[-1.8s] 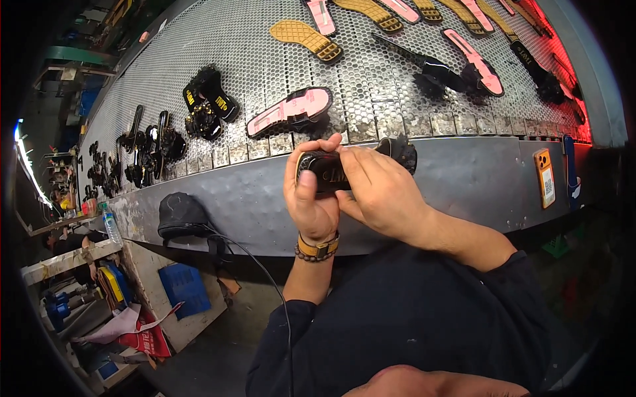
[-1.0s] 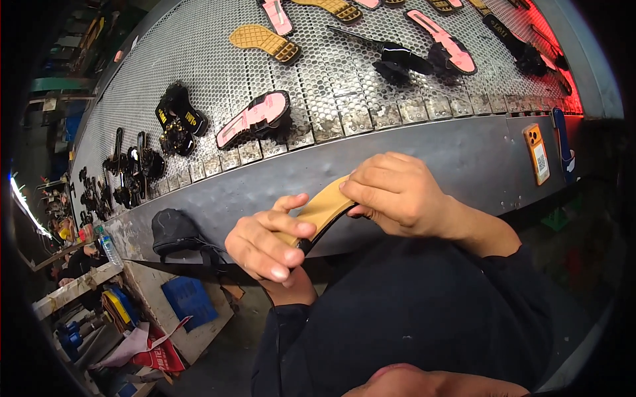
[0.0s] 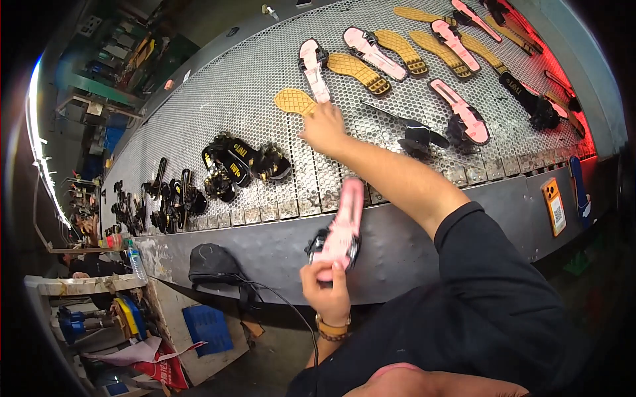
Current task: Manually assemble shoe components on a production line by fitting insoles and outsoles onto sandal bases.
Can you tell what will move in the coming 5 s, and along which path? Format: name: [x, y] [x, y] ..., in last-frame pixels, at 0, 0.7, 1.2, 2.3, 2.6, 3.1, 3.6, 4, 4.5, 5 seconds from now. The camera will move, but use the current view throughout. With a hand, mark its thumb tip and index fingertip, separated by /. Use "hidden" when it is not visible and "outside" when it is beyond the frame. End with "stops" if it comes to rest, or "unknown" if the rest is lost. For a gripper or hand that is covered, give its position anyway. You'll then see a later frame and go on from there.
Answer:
black sandal upper with pink underside: [340, 230] [370, 268] [370, 253] [410, 234] [377, 217] [469, 221] [449, 225] [444, 225] [444, 226] [427, 251]
tan outsole: [301, 104] [436, 222] [409, 261] [420, 258] [419, 236] [464, 215] [458, 217] [458, 219] [461, 227] [464, 234]
left hand: [330, 262]/[327, 256] [318, 246]/[331, 219] [348, 252]/[373, 219] [398, 242]/[399, 221] [342, 244]/[349, 221] [425, 252]/[405, 205] [393, 223]/[404, 202] [393, 228]/[408, 203] [431, 226]/[415, 205] [424, 275]/[409, 229]
right hand: [297, 131]/[306, 118] [431, 241]/[416, 226] [415, 268]/[416, 258] [421, 266]/[428, 254] [476, 218]/[464, 207] [438, 272]/[432, 233] [443, 262]/[445, 238] [437, 250]/[441, 214] [440, 246]/[449, 212] [477, 240]/[472, 232]

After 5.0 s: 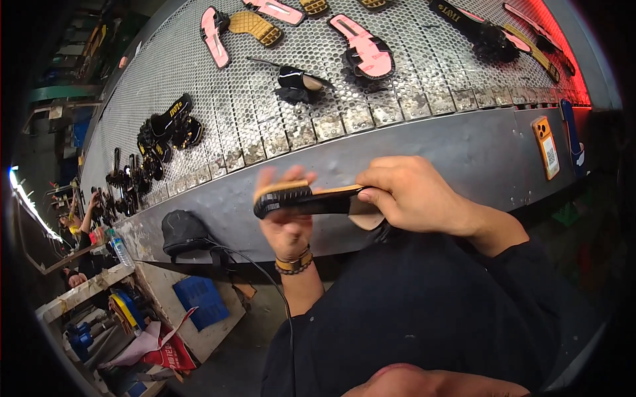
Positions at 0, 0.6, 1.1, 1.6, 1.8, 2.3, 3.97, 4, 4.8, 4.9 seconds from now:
black sandal upper with pink underside: [328, 203] [203, 131] stops
blue slide sandal: [573, 137] [572, 125] [462, 163] [406, 197] [416, 183] [422, 176] [448, 180] [447, 180] [226, 124] [226, 124]
left hand: [294, 233]/[281, 183] [239, 169]/[254, 150] [427, 184]/[369, 135] [400, 189]/[371, 145] [413, 179]/[368, 122] [424, 170]/[395, 131] [447, 179]/[418, 141] [449, 175]/[418, 143] [197, 95]/[184, 93] [182, 63]/[175, 64]
right hand: [366, 195]/[363, 184] [572, 132]/[581, 142] [491, 159]/[506, 131] [440, 204]/[434, 166] [420, 164]/[406, 133] [423, 144]/[409, 138] [458, 155]/[447, 135] [455, 157]/[445, 135] [274, 73]/[282, 61] [255, 51]/[260, 45]

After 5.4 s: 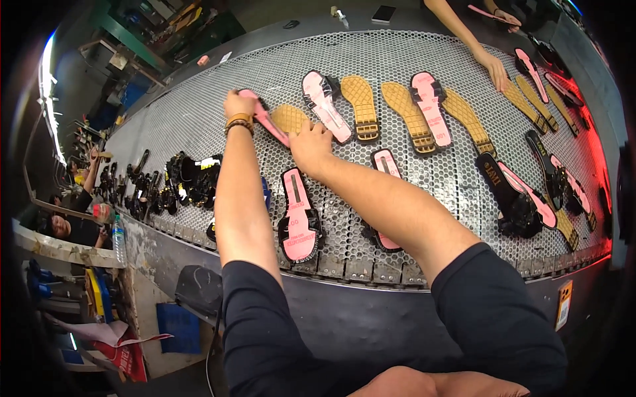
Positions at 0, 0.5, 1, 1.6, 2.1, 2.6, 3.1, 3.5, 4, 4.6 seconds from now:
black sandal upper with pink underside: [262, 115] [177, 152] [408, 308] [412, 320] [431, 320] [447, 319] [500, 316] [479, 311] [484, 313] [456, 220]
tan outsole: [292, 122] [421, 209] [456, 339] [428, 345] [440, 343] [458, 293] [466, 310] hidden hidden hidden
left hand: [262, 94]/[241, 84] [158, 170]/[146, 153] [395, 306]/[408, 279] [403, 344]/[435, 324] [439, 345]/[448, 313] [398, 308]/[405, 285] [459, 305]/[465, 283] [437, 297]/[458, 288] [470, 307]/[473, 287] [341, 254]/[320, 236]
right hand: [309, 144]/[309, 134] [439, 244]/[415, 207] [464, 355]/[468, 332] [435, 353]/[442, 342] [445, 349]/[449, 336] [526, 294]/[522, 281] [463, 362]/[467, 350] [468, 333]/[484, 304] [472, 331]/[487, 305] [442, 236]/[453, 221]

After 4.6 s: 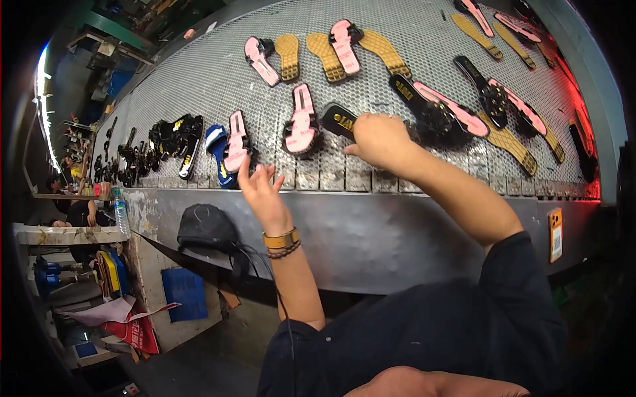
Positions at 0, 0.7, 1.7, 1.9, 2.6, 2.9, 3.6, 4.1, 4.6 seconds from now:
black sandal upper with pink underside: [237, 142] [234, 173] [412, 225] [407, 226] [405, 218] [457, 215] [439, 217] [440, 215] [402, 212]
tan outsole: [287, 57] [302, 51] [412, 251] [420, 254] [414, 244] [471, 204] hidden hidden hidden
left hand: [262, 166]/[249, 157] [209, 201]/[203, 199] [380, 244]/[407, 217] [388, 248]/[414, 222] [378, 226]/[377, 204] [394, 218]/[395, 199] [401, 205]/[414, 180] [417, 205]/[430, 185] [388, 160]/[375, 136]
right hand: [353, 145]/[364, 132] [308, 44]/[301, 49] [422, 260]/[424, 250] [426, 261]/[429, 251] [451, 262]/[447, 248] [521, 190]/[511, 169] [443, 242]/[453, 201] [442, 237]/[449, 202] [427, 215]/[424, 210]

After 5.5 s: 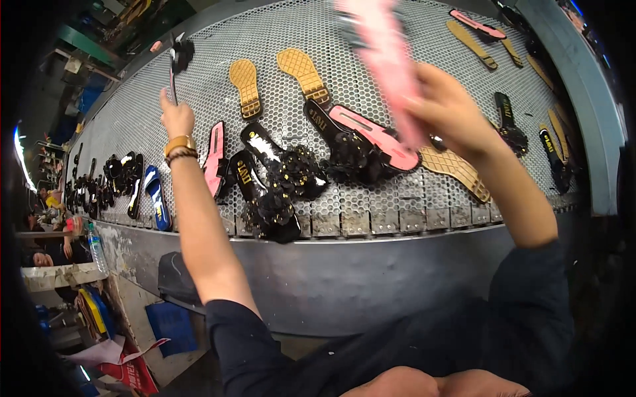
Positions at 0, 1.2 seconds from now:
left hand: [180, 105]/[164, 87] [198, 196]/[168, 196]
right hand: [403, 104]/[388, 78] [232, 109]/[248, 104]

